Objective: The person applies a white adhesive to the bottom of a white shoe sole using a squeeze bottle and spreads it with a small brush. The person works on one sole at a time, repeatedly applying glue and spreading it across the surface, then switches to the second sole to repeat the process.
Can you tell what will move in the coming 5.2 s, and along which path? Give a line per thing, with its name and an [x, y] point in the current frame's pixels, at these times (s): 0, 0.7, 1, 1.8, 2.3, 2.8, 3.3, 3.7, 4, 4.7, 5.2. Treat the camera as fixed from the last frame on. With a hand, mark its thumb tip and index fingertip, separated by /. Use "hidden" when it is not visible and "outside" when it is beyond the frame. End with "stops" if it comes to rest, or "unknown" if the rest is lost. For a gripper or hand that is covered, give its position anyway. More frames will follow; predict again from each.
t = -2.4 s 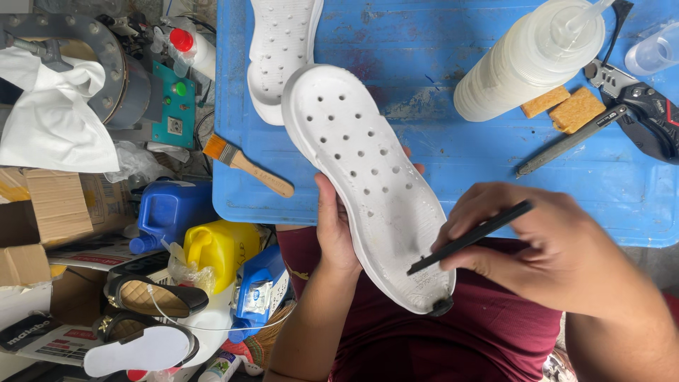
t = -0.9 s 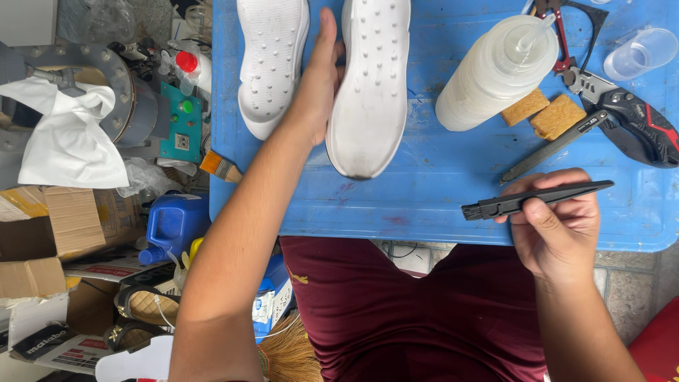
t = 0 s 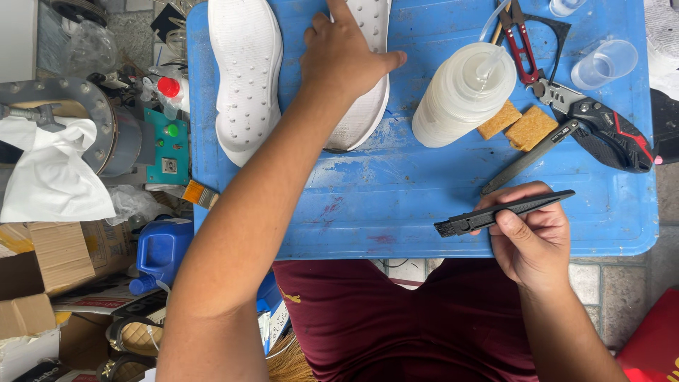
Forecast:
white shoe sole: [363, 53] hidden hidden [362, 54] [369, 48] [341, 62] stops
small black brush: [504, 213] [504, 215] [503, 219] [513, 211] [510, 213] [523, 213] [607, 248] [519, 241] [461, 251] [374, 357] [454, 298]
blue and gray cloth: hidden hidden hidden hidden hidden hidden [348, 224] [335, 246] [332, 265] [307, 327] [328, 305]
right hand: [507, 216]/[507, 205] [504, 220]/[507, 210] [507, 223]/[508, 212] [515, 217]/[518, 208] [512, 217]/[514, 207] [529, 220]/[531, 213] [630, 265]/[614, 271] [522, 250]/[531, 252] [464, 256]/[469, 247] [384, 351]/[374, 342] [465, 304]/[451, 294]

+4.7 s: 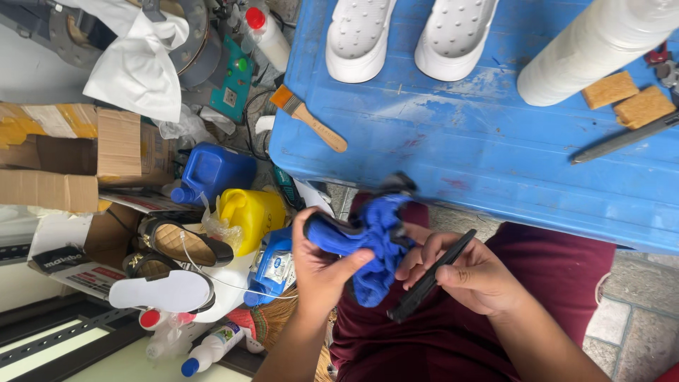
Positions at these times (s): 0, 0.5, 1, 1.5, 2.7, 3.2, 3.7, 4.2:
small black brush: [433, 276] [526, 239] [546, 232] [554, 246] hidden outside outside outside
blue and gray cloth: [366, 242] [395, 224] [460, 223] [469, 245] [479, 264] [470, 237] [447, 245] [455, 227]
left hand: [366, 253]/[331, 219] [348, 212]/[350, 188] [414, 221]/[432, 216] [465, 226]/[458, 211] [468, 247]/[464, 225] [431, 234]/[444, 210] [417, 214]/[424, 182] [425, 189]/[434, 157]
right hand: [447, 271]/[435, 265] [538, 245]/[523, 236] [530, 234]/[535, 223] [521, 246]/[524, 229] outside outside outside outside

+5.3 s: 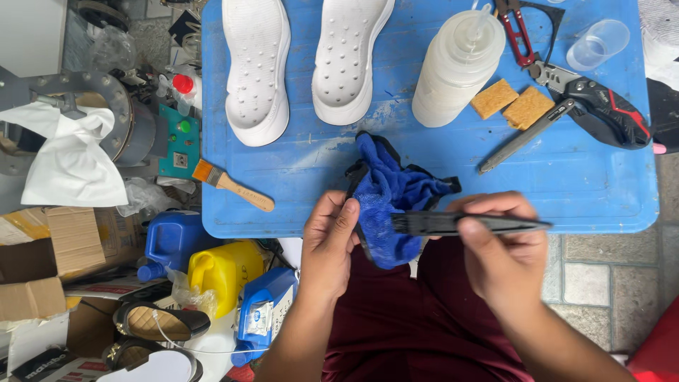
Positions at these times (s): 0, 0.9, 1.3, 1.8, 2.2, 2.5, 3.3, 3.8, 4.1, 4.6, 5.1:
white shoe sole: [256, 58] [256, 58] [256, 58] [256, 58] [256, 58] [256, 58] [256, 58] [256, 58] [256, 58] [256, 58] [287, 179]
small black brush: [469, 224] [458, 234] [472, 248] [449, 254] [460, 249] [403, 287] [428, 239] [459, 235] [481, 192] [481, 202] [417, 242]
blue and gray cloth: [393, 202] [405, 214] [389, 274] [363, 303] [290, 283] [319, 271] [375, 262] [291, 262] [282, 270] hidden hidden
left hand: [352, 204]/[358, 206] [409, 249]/[399, 226] [412, 269]/[391, 261] [388, 297]/[365, 287] [294, 261]/[275, 265] [307, 239]/[286, 254] [349, 286]/[351, 245] [277, 279]/[269, 250] [274, 282]/[272, 257] [296, 137]/[189, 91] [316, 270]/[221, 245]
right hand: [475, 225]/[479, 216] [453, 241]/[452, 228] [461, 257]/[460, 244] [448, 261]/[445, 250] [472, 245]/[466, 237] [406, 287]/[401, 283] [426, 241]/[424, 233] [455, 240]/[453, 230] [480, 197]/[482, 193] [486, 201]/[482, 190] [407, 225]/[382, 207]

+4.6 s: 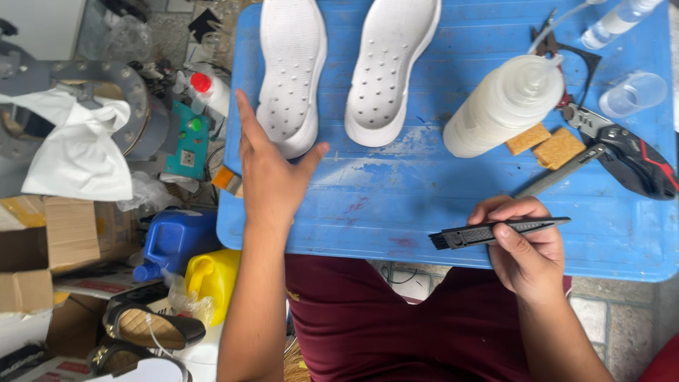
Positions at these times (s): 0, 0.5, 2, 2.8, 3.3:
white shoe sole: [291, 69] [315, 190] [343, 302] [374, 301] [379, 301]
small black brush: [499, 230] [433, 262] [465, 192] [630, 217] [613, 221]
glue squeeze bottle: [503, 106] [503, 106] [503, 106] [556, 180] [541, 171]
left hand: [323, 148]/[230, 93] [332, 281]/[239, 246] [278, 258]/[356, 224] [319, 253]/[401, 235] [326, 252]/[408, 241]
right hand: [503, 230]/[501, 218] [425, 245]/[400, 224] [549, 139]/[445, 128] [589, 206]/[577, 168] [548, 203]/[575, 165]

